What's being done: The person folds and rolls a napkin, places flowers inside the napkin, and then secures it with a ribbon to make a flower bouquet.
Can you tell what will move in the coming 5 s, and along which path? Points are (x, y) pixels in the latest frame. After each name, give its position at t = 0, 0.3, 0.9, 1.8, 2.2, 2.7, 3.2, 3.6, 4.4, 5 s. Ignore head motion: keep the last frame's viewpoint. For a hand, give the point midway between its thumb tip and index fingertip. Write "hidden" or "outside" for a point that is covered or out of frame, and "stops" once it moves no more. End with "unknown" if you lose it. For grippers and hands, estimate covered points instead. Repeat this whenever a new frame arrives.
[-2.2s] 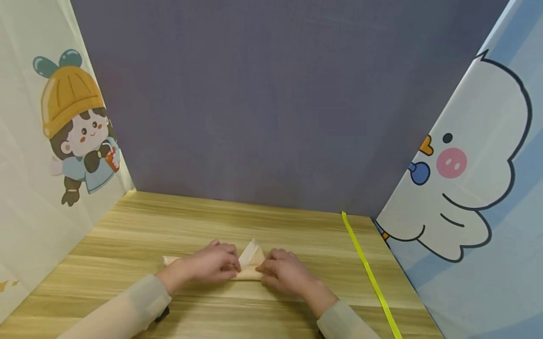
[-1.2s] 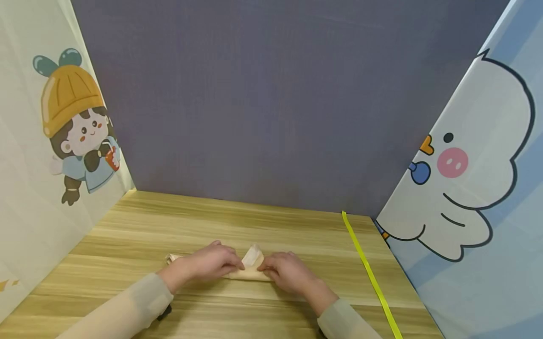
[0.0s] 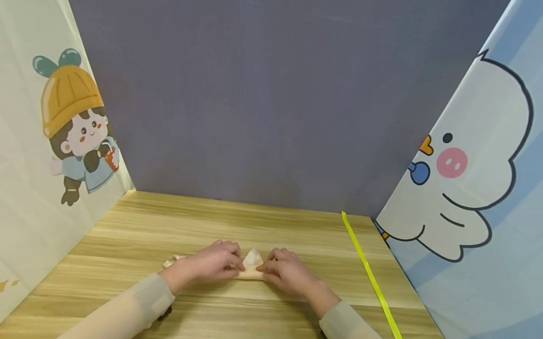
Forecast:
left hand: (242, 276) (241, 277) (243, 275) (246, 273) (246, 277) (246, 273) (247, 272) (249, 270) (249, 270) (253, 269)

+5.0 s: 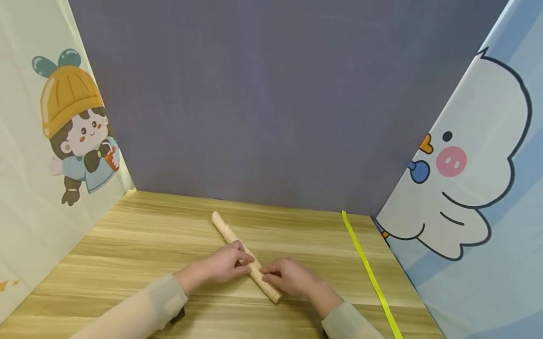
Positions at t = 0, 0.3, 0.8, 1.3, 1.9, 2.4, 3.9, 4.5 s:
left hand: (253, 268) (254, 268) (256, 272) (257, 278) (257, 284) (257, 278) (255, 276) (253, 268)
right hand: (262, 278) (261, 282) (257, 288) (257, 296) (258, 304) (257, 303) (359, 256) (371, 266)

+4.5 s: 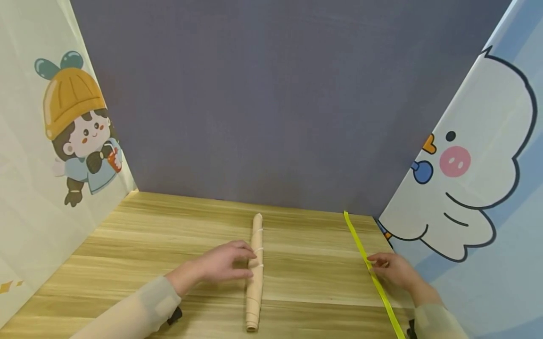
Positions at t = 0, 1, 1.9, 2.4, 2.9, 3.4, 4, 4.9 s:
yellow ribbon: (372, 271) (346, 259) (296, 250) (292, 247) (294, 242) (293, 231) (283, 222) (272, 224)
left hand: (255, 269) (253, 259) (280, 241) (286, 245) (280, 235) (274, 228) (253, 219) (220, 222)
right hand: (373, 267) (346, 252) (296, 238) (292, 236) (292, 232) (287, 231) (302, 229) (320, 229)

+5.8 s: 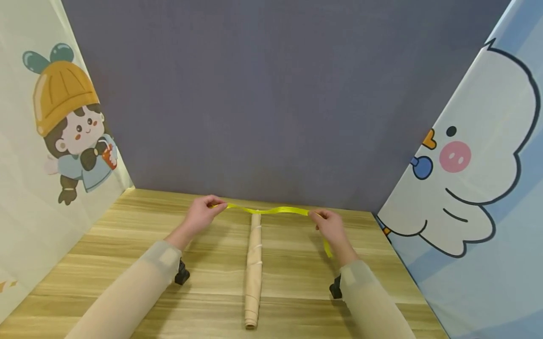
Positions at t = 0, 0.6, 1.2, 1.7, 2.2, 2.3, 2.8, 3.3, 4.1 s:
yellow ribbon: (271, 211) (267, 207) (267, 206) (266, 210) (266, 216) (266, 218) (266, 222) (267, 230) (267, 241)
left hand: (228, 206) (229, 199) (223, 201) (226, 206) (221, 220) (220, 220) (219, 224) (216, 227) (236, 241)
right hand: (312, 214) (303, 207) (308, 212) (300, 218) (298, 230) (301, 231) (304, 234) (310, 241) (288, 239)

